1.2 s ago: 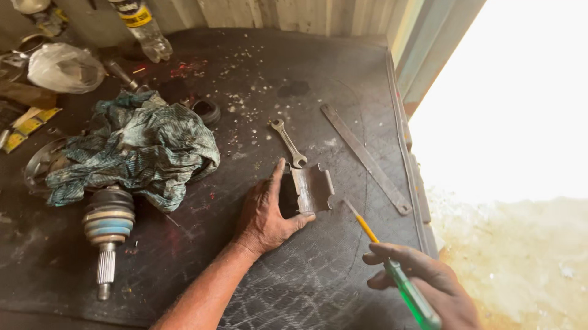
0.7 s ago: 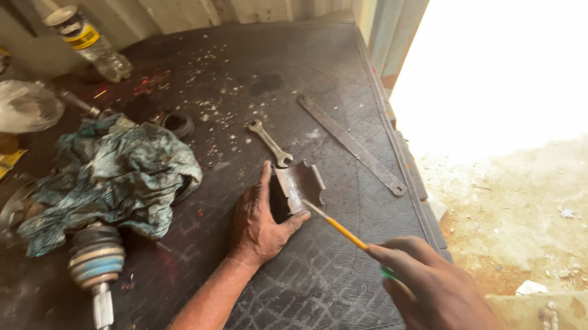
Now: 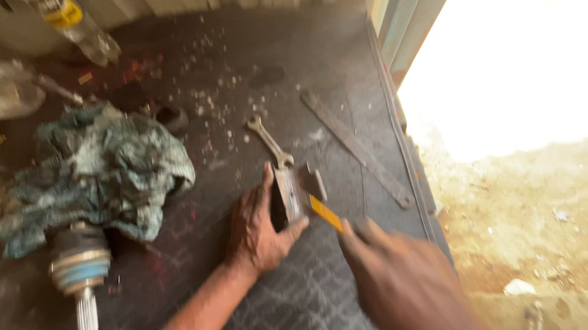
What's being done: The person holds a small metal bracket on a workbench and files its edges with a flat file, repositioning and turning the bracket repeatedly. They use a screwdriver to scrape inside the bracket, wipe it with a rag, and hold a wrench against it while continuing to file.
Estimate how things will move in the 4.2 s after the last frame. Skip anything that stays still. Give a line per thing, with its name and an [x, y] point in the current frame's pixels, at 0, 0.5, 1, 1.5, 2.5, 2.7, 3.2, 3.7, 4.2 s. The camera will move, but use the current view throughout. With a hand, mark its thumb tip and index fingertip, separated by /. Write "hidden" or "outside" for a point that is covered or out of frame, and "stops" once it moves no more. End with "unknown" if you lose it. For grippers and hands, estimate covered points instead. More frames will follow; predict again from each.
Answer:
screwdriver with yellow shaft and green handle: [332, 218] [324, 208] [342, 242] [350, 224] [334, 201] [323, 209] [315, 187] [350, 213] [358, 218]
left hand: [306, 223]/[263, 164] [306, 223]/[263, 165] [303, 221]/[263, 163] [306, 219]/[264, 162] [303, 213]/[259, 158] [303, 215]/[261, 158] [307, 219]/[263, 160] [297, 210]/[273, 165] [303, 208]/[271, 164]
right hand: [355, 246]/[341, 221] [367, 258]/[353, 235] [378, 271]/[359, 248] [361, 249]/[352, 231] [359, 229]/[354, 220] [351, 232]/[344, 230] [344, 208]/[333, 201] [386, 241]/[375, 235] [408, 257]/[399, 255]

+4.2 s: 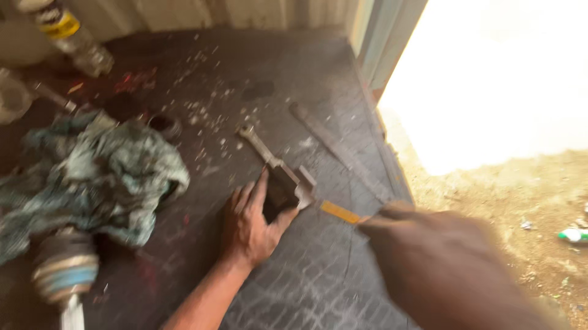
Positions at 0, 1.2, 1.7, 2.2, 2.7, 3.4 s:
screwdriver with yellow shaft and green handle: [346, 215] [351, 185] [325, 190] [326, 169] [340, 178] [342, 182]
left hand: [295, 209]/[263, 168] [281, 200]/[262, 168] [267, 195]/[256, 163] [275, 199]/[261, 166] [277, 200]/[261, 168] [280, 197]/[263, 165]
right hand: [393, 247]/[385, 248] [378, 197]/[359, 197] [366, 200]/[351, 195] [362, 186]/[351, 182] [369, 183]/[360, 185] [377, 193]/[365, 191]

